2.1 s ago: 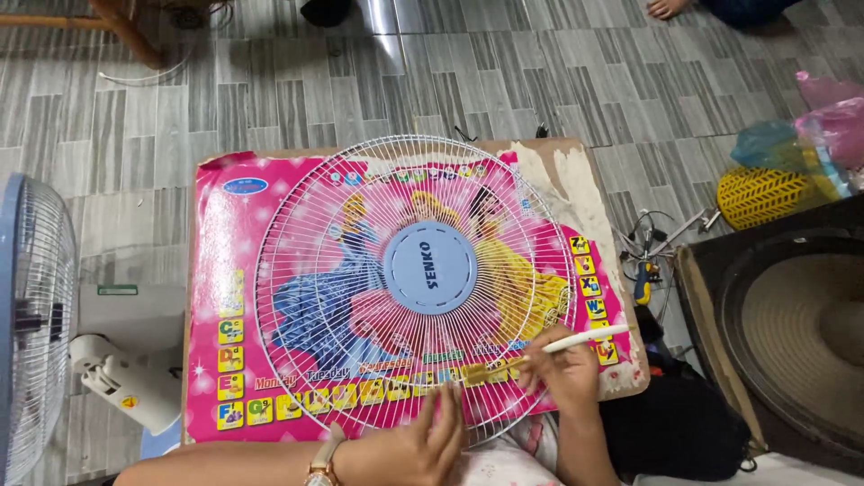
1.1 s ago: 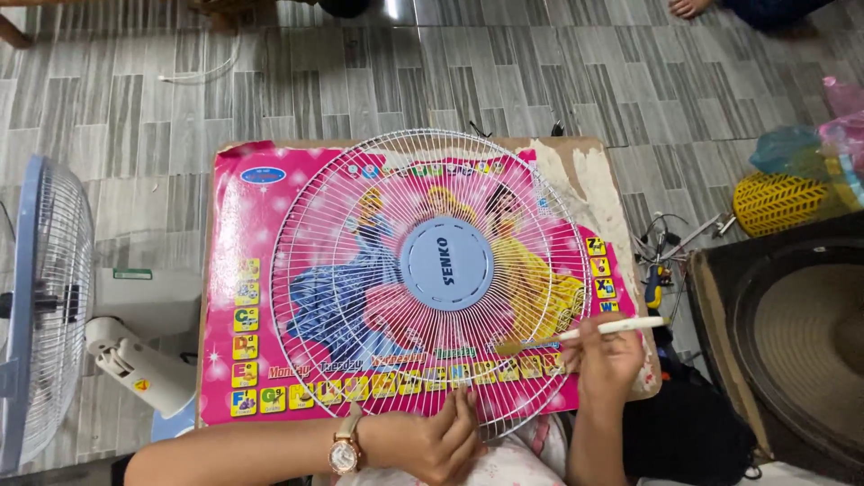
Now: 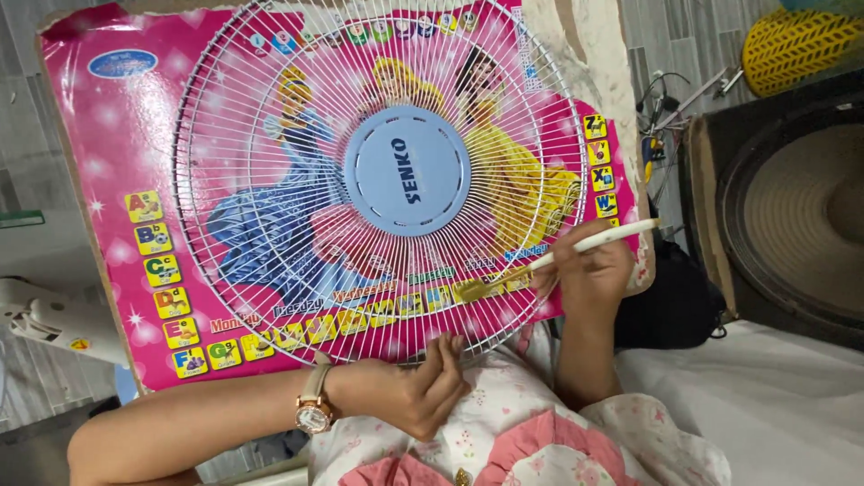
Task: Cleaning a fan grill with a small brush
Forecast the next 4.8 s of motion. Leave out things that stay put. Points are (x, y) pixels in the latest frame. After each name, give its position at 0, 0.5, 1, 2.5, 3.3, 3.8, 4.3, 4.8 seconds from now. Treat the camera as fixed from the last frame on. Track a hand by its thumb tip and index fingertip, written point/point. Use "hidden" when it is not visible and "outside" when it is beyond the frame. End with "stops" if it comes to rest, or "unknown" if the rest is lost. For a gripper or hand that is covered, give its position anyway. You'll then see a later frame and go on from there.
white wire fan grill with blue hub: (406, 171) (405, 167) (402, 166) (407, 166) (412, 153) (412, 153) (413, 157) (409, 160)
small white-handled brush: (556, 257) (588, 245) (592, 234) (587, 215) (546, 256) (543, 269) (514, 280) (544, 268)
right hand: (552, 253)/(562, 253) (586, 237)/(590, 240) (590, 222)/(596, 228) (585, 205)/(622, 196) (559, 238)/(586, 242) (540, 251)/(540, 261) (526, 284)/(522, 281) (552, 266)/(543, 272)

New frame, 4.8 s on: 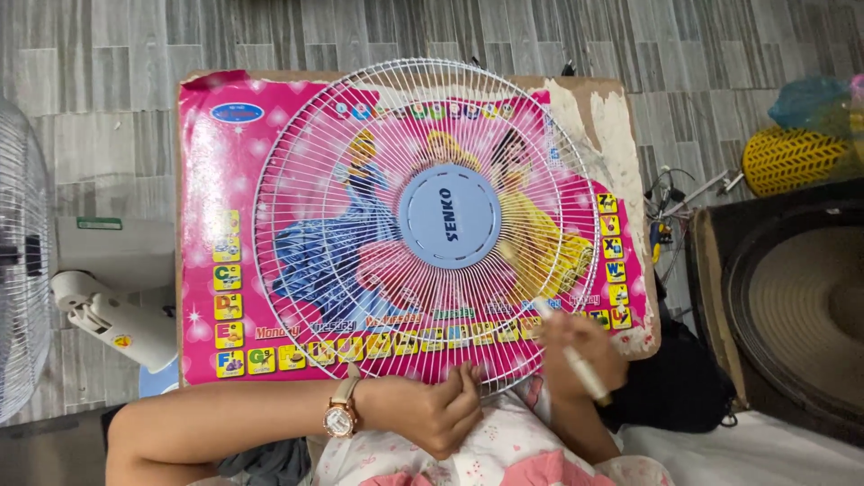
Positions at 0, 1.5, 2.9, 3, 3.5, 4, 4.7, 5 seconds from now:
white wire fan grill with blue hub: (448, 216) (443, 217) (439, 214) (441, 216) (453, 203) (457, 200) (458, 208) (457, 208)
small white-handled brush: (555, 325) (632, 308) (617, 301) (605, 313) (643, 328) (556, 326) (584, 314) (584, 315)
left hand: (476, 388)/(478, 381) (467, 377)/(476, 377) (372, 375)/(334, 305) (367, 373)/(334, 297) (469, 390)/(444, 326) (474, 345)/(463, 332) (480, 347)/(463, 338) (480, 350)/(464, 337)
right hand: (563, 324)/(554, 330) (657, 318)/(642, 312) (605, 292)/(598, 310) (596, 301)/(592, 316) (671, 319)/(646, 327) (583, 313)/(567, 315) (607, 300)/(590, 311) (609, 301)/(590, 312)

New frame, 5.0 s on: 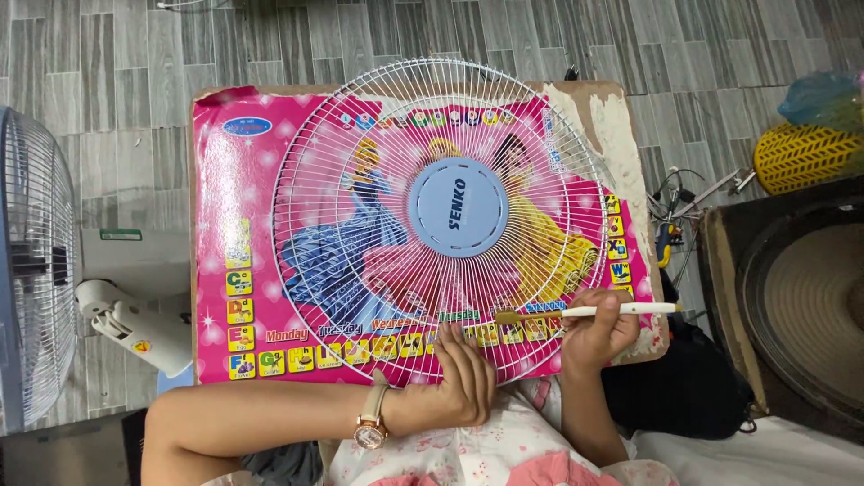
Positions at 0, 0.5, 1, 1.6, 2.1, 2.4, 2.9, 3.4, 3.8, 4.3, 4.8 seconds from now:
small white-handled brush: (589, 311) (589, 312) (589, 312) (589, 310) (589, 310) (589, 311) (588, 317) (597, 306) (578, 317) (565, 328) (618, 305)
right hand: (613, 296)/(595, 308) (615, 296)/(596, 306) (615, 297)/(596, 306) (613, 296)/(596, 306) (612, 296)/(597, 306) (612, 296)/(596, 305) (596, 306)/(592, 309) (606, 295)/(595, 301) (594, 303)/(582, 311) (595, 307)/(585, 315) (634, 295)/(625, 304)

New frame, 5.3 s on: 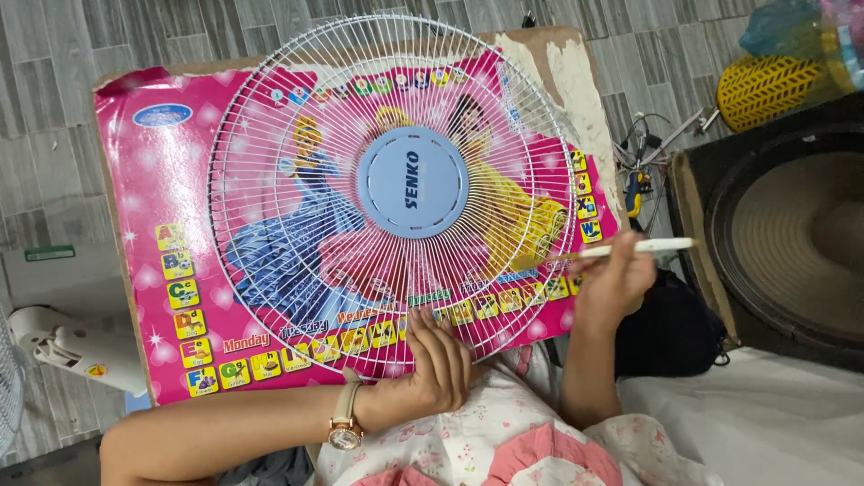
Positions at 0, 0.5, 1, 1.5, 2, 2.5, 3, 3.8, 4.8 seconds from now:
small white-handled brush: (602, 251) (551, 286) (532, 298) (535, 289) (548, 289) (572, 261) (542, 274) (564, 278) (567, 269)
right hand: (612, 241)/(596, 248) (546, 273)/(563, 284) (550, 279)/(556, 289) (535, 281)/(545, 285) (548, 273)/(553, 284) (579, 256)/(586, 255) (559, 258)/(548, 260) (579, 262)/(574, 263) (585, 254)/(582, 258)

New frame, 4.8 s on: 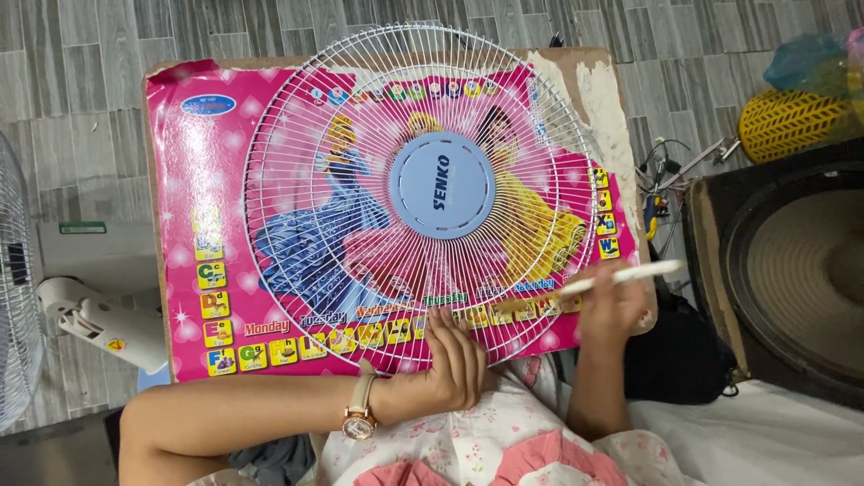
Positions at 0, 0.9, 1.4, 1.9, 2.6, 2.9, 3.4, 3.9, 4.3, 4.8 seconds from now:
white wire fan grill with blue hub: (441, 185) (444, 179) (447, 179) (456, 185) stops
small white-handled brush: (589, 283) (610, 227) (610, 229) (695, 297) (631, 270) (637, 271) (595, 284) (597, 281) (569, 294) (596, 270)
left hand: (470, 327)/(455, 317) (454, 322)/(457, 312) (446, 320)/(447, 315) (437, 318)/(458, 298) (455, 321)/(457, 301) stops
right hand: (608, 270)/(604, 274) (596, 226)/(587, 216) (595, 224)/(588, 221) (718, 289)/(669, 283) (642, 259)/(637, 262) (651, 259)/(641, 265) (619, 267)/(638, 267) (617, 260)/(634, 275) (598, 265)/(615, 279) (617, 247)/(634, 266)

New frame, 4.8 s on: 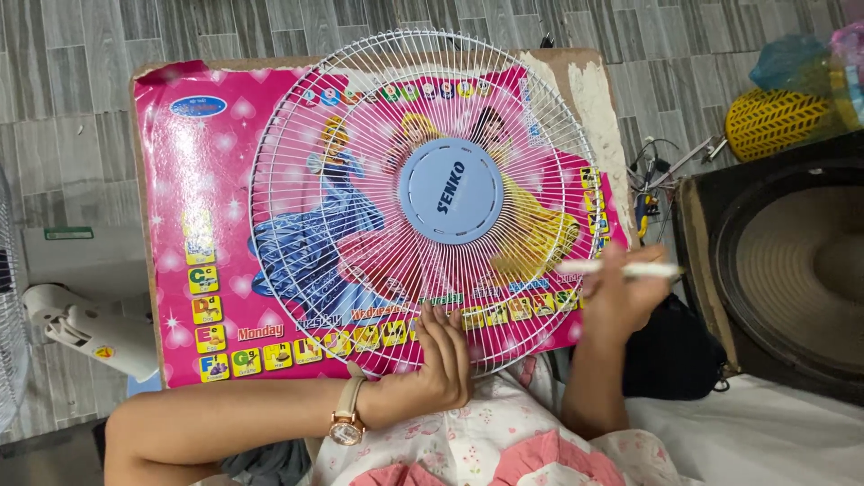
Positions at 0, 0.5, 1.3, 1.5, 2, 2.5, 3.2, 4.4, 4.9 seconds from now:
small white-handled brush: (587, 267) (602, 254) (560, 264) (538, 282) (573, 273) (570, 285) (649, 291) (653, 298) (557, 296)
left hand: (449, 321)/(450, 304) (448, 320)/(453, 303) (450, 322)/(452, 305) (447, 319)/(452, 304) (445, 323)/(452, 304) (443, 324)/(450, 303) (447, 323)/(451, 303) (442, 338)/(446, 306) (448, 330)/(448, 306)
right hand: (608, 244)/(625, 263) (620, 236)/(633, 258) (583, 250)/(600, 269) (570, 258)/(588, 272) (603, 266)/(595, 268) (596, 271)/(589, 275) (670, 253)/(656, 257) (718, 287)/(658, 287) (576, 285)/(567, 285)

